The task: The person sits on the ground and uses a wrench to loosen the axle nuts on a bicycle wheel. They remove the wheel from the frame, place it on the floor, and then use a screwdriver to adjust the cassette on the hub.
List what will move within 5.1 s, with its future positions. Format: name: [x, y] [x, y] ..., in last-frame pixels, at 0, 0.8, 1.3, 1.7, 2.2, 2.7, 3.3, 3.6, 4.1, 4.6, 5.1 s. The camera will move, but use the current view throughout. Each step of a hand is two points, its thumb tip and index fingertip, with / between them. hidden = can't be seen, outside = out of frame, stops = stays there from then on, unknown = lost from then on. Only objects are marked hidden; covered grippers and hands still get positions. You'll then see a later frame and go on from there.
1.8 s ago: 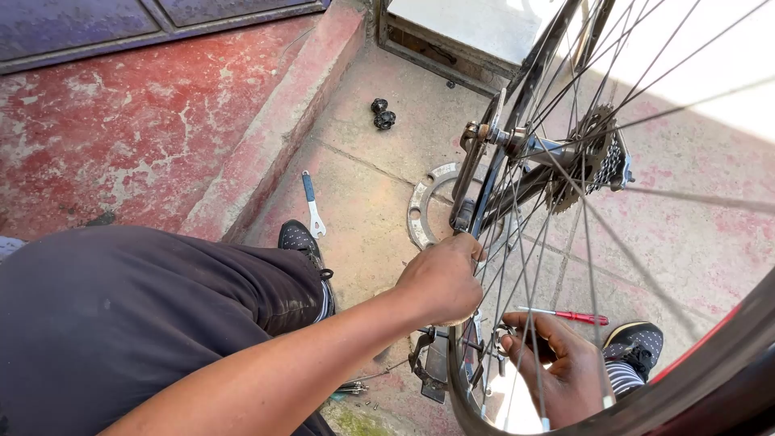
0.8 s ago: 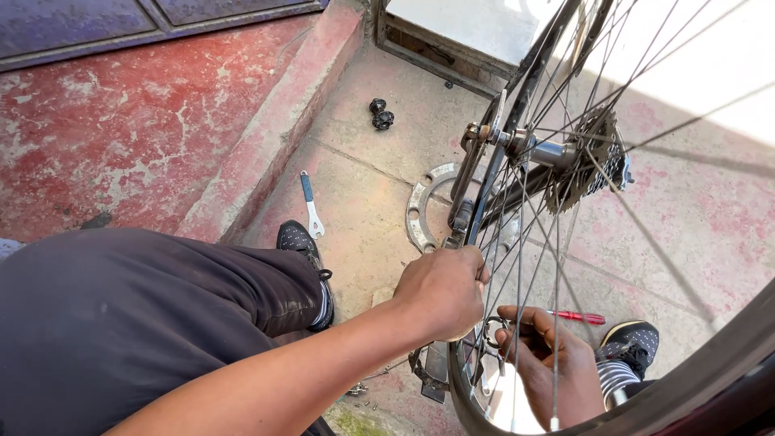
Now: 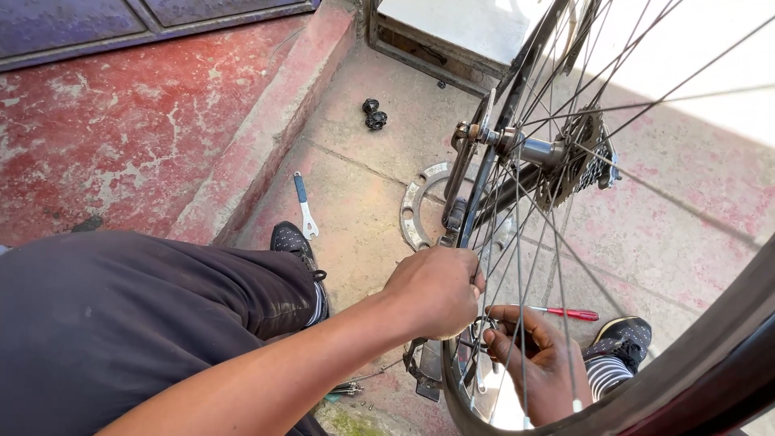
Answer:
bicycle wheel with cassette: [545, 154] [546, 155] [547, 157] [545, 155] [545, 156] [544, 155] [540, 156] [544, 156] [551, 156] [546, 156] [561, 161]
round silver spoke wrench: [484, 332] [469, 348] [467, 350] [466, 349] [463, 354] [462, 353] [460, 352] [460, 351] [460, 351] [505, 326] [511, 333]
left hand: [463, 292]/[469, 298] [472, 301]/[473, 303] [473, 305]/[471, 303] [472, 302]/[472, 302] [463, 313]/[469, 314] [462, 345]/[454, 320] [450, 335]/[446, 320] [473, 296]/[459, 274] [469, 305]/[479, 287] [467, 315]/[479, 299] [561, 267]/[549, 307]
right hand: [483, 340]/[490, 317] [474, 353]/[471, 333] [468, 352]/[461, 341] [469, 352]/[461, 336] [471, 360]/[454, 352] [465, 362]/[475, 346] [469, 351]/[465, 339] [467, 353]/[470, 327] [466, 341]/[464, 340] [514, 324]/[515, 313] [533, 332]/[529, 315]

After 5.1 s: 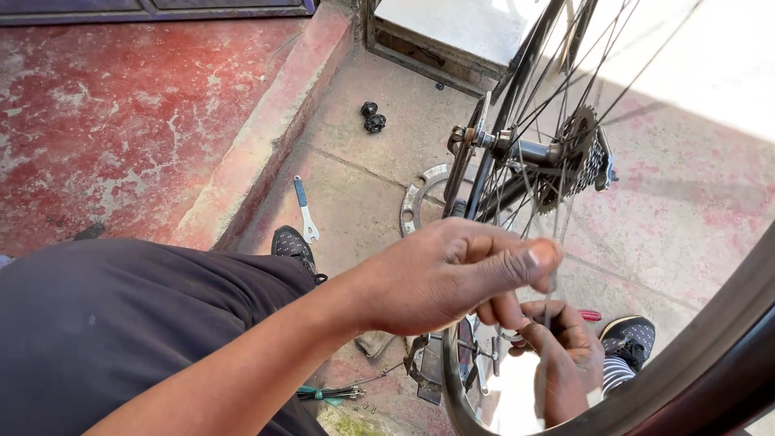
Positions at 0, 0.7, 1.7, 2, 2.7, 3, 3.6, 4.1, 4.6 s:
left hand: [541, 260]/[538, 301] [473, 194]/[471, 204] [491, 203]/[490, 258] [493, 209]/[491, 252] [488, 209]/[485, 248] [490, 209]/[482, 251] [490, 209]/[482, 253] [488, 211]/[473, 256] [494, 215]/[480, 259]
right hand: [530, 328]/[526, 311] [523, 324]/[525, 309] [525, 326]/[522, 306] [525, 326]/[521, 306] [521, 325]/[519, 307] [519, 325]/[515, 309] [517, 327]/[515, 307] [512, 323]/[508, 308] [513, 326]/[507, 312]

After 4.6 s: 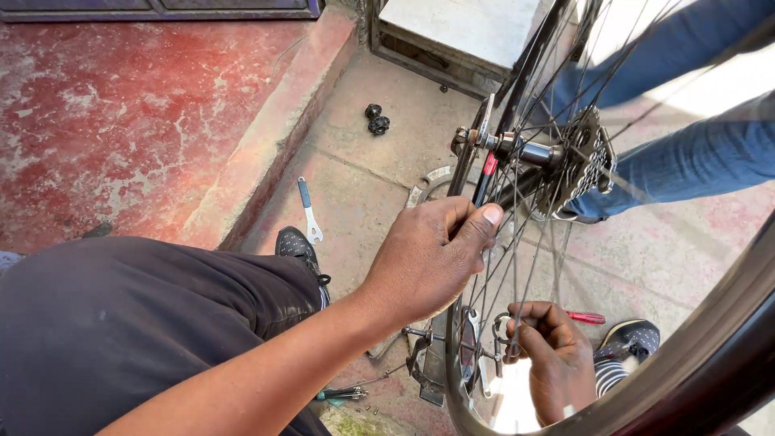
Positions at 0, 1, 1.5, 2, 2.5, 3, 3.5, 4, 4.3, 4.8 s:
left hand: [496, 214]/[482, 258] [487, 223]/[478, 249] [482, 224]/[464, 239] [481, 229]/[460, 245] [476, 223]/[458, 241] [491, 214]/[491, 262] [483, 198]/[487, 247] [479, 205]/[479, 240] [479, 209]/[477, 241] [469, 215]/[461, 239]
right hand: [516, 326]/[511, 312] [527, 323]/[513, 303] [537, 316]/[525, 299] [533, 316]/[525, 298] [533, 315]/[523, 299] [531, 317]/[522, 300] [528, 319]/[521, 303] [530, 318]/[519, 303] [528, 319]/[522, 303] [528, 318]/[525, 299]

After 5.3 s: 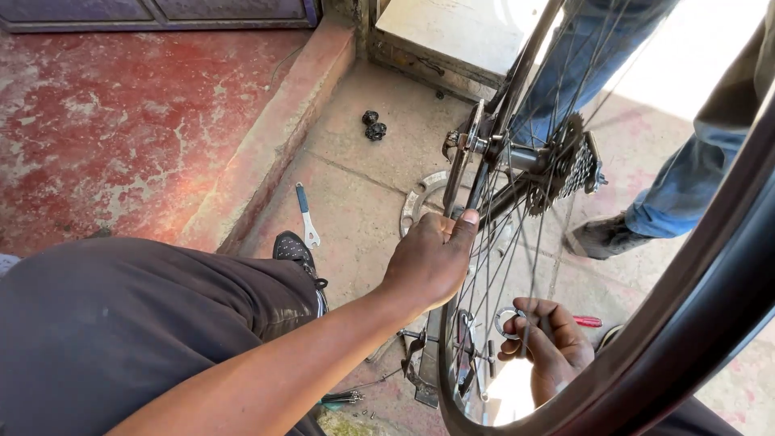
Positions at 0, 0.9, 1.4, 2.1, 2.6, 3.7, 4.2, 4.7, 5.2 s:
left hand: [470, 215]/[446, 233] [481, 208]/[472, 257] [478, 196]/[480, 239] [480, 202]/[479, 237] [478, 202]/[477, 236] [398, 331]/[401, 335] [388, 320]/[386, 324] [400, 322]/[402, 318] [391, 332]/[389, 338]
right hand: [524, 323]/[520, 304] [518, 321]/[515, 302] [517, 324]/[516, 304] [518, 325]/[515, 306] [521, 326]/[515, 308] [498, 326]/[494, 316] [480, 348]/[493, 331] [492, 352]/[497, 338] [480, 393]/[492, 406]

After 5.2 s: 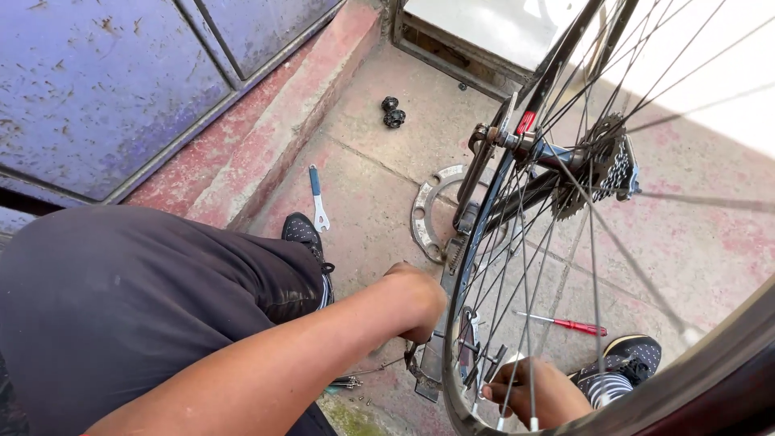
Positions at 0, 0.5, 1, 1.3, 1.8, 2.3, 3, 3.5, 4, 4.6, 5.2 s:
bicycle wheel with cassette: [566, 160] [566, 160] [566, 160] [566, 160] [566, 160] [566, 160] [566, 167] [568, 163] [577, 169] [571, 176] [571, 176]
left hand: [401, 320]/[399, 325] [411, 309]/[411, 317] [404, 312]/[405, 311] [406, 303]/[409, 298] [410, 306]/[410, 303] [408, 315]/[404, 323] [448, 284]/[460, 286] [496, 305]/[498, 328] [463, 117]/[472, 154] [486, 225]/[477, 241] [482, 253]/[471, 260]
right hand: [484, 389]/[494, 403] [507, 366]/[509, 360] [500, 334]/[501, 347] [507, 353]/[506, 370] [489, 382]/[497, 395] [490, 382]/[495, 367] [489, 389]/[505, 364] [480, 384]/[499, 358] [490, 375]/[516, 345] [509, 357]/[532, 343] [513, 358]/[533, 343]

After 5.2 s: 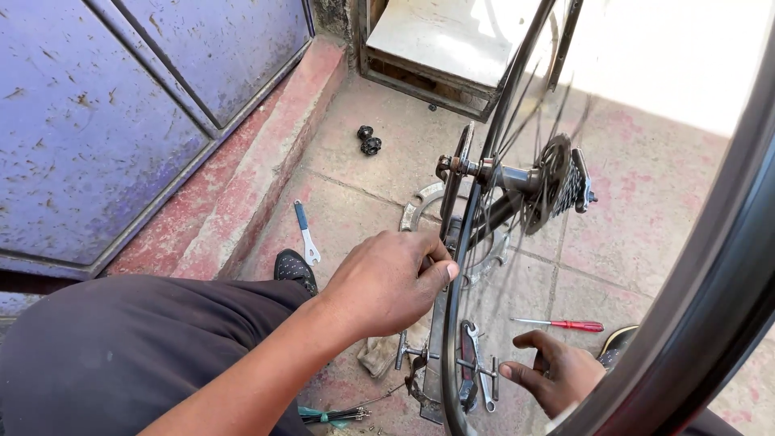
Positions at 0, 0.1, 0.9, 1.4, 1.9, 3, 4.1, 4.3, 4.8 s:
left hand: [445, 270]/[438, 278] [439, 278]/[429, 282] [424, 315]/[422, 316] [419, 332]/[416, 337] [426, 342]/[425, 340] [427, 348]/[423, 347] stops
right hand: [502, 367]/[521, 349] [502, 370]/[521, 350] [508, 366]/[518, 352] [509, 366]/[516, 354] [509, 364]/[513, 360] stops

